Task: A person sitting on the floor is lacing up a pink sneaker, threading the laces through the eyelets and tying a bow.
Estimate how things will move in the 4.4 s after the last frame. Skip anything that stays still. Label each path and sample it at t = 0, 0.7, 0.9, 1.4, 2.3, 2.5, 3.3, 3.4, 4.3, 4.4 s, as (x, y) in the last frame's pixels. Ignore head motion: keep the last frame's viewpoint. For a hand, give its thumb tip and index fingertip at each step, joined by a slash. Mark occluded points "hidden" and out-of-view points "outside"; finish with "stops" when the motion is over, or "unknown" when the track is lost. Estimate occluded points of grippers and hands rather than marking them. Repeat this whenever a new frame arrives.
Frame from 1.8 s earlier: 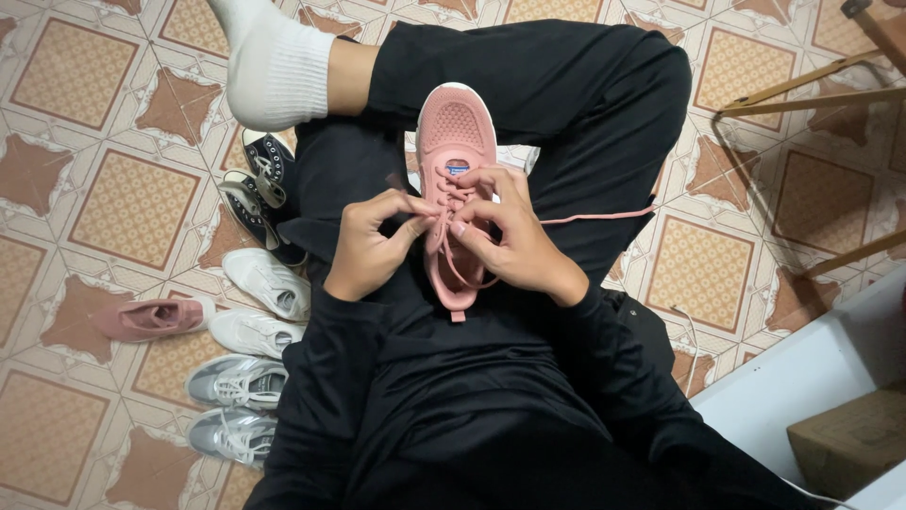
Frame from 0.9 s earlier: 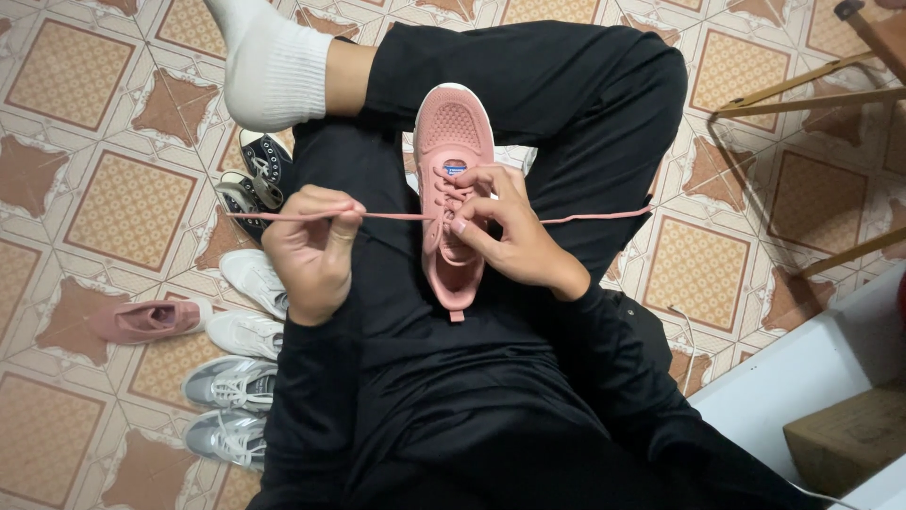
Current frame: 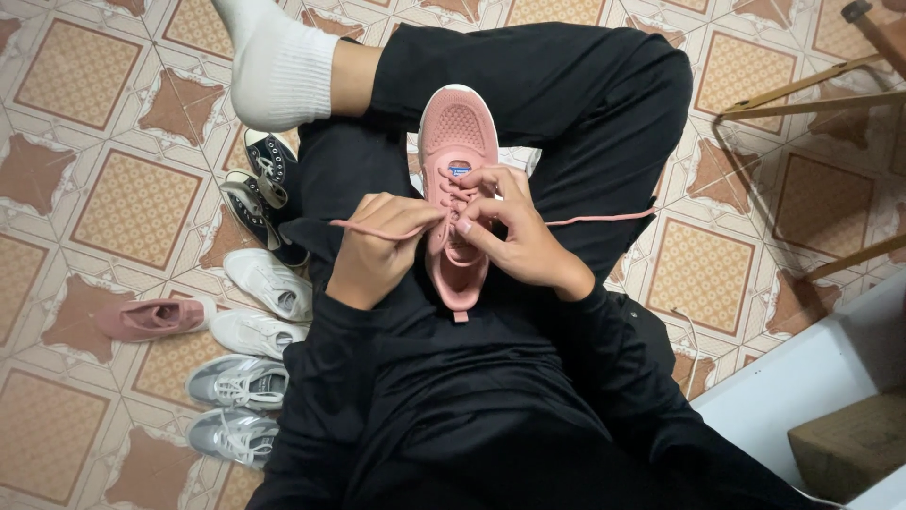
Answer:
left hand: (433, 215)/(447, 214) (418, 207)/(419, 209) (404, 203)/(407, 206) (369, 210)/(369, 216) (298, 236)/(291, 243) (283, 245)/(278, 249) (202, 267)/(205, 265) (178, 271)/(214, 254) (454, 254)/(432, 228) (448, 250)/(428, 229)
right hand: (457, 226)/(462, 232) (457, 226)/(460, 230) (458, 228)/(465, 233) (453, 237)/(464, 234) (447, 241)/(456, 210) (450, 237)/(455, 205) (462, 236)/(456, 209) (461, 234)/(460, 206) (490, 205)/(493, 208) (496, 226)/(496, 230)

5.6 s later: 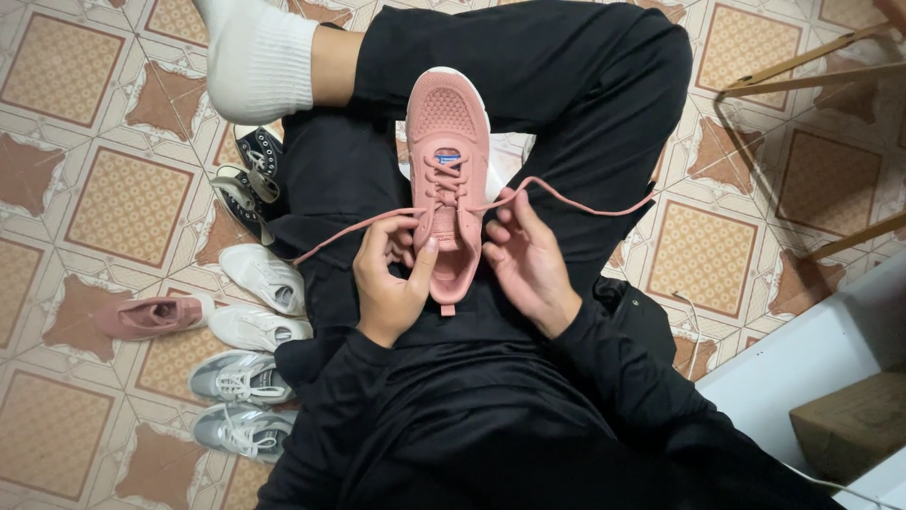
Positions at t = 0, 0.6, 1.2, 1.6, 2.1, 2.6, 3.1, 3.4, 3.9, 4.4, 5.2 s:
right hand: (522, 192)/(500, 187) (537, 185)/(519, 175) (574, 162)/(564, 162) (622, 140)/(607, 145) (685, 128)/(661, 133) (729, 122)/(705, 122) (754, 121)/(734, 115) (760, 120)/(745, 114) (786, 128)/(771, 118) (725, 124)/(735, 123) (461, 224)/(463, 230)

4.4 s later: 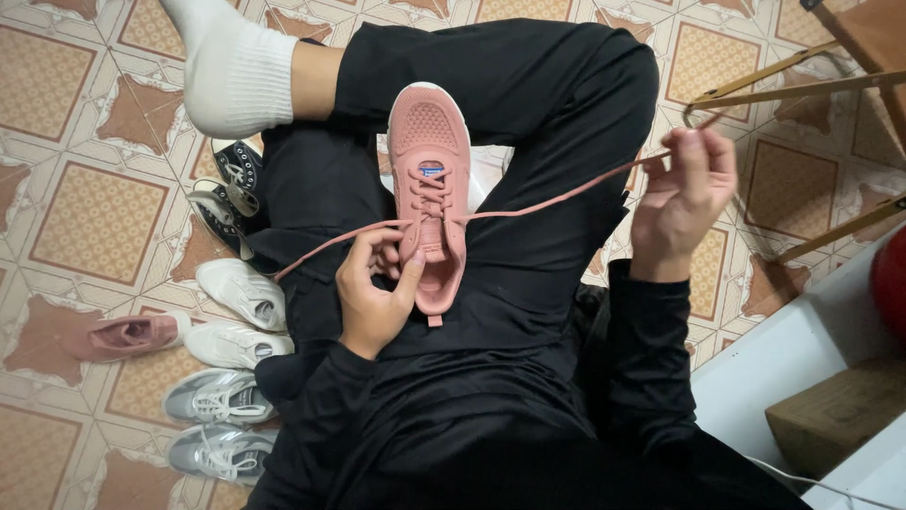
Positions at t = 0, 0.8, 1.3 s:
right hand: (691, 131)/(700, 130) (445, 231)/(448, 237) (461, 233)/(459, 228)

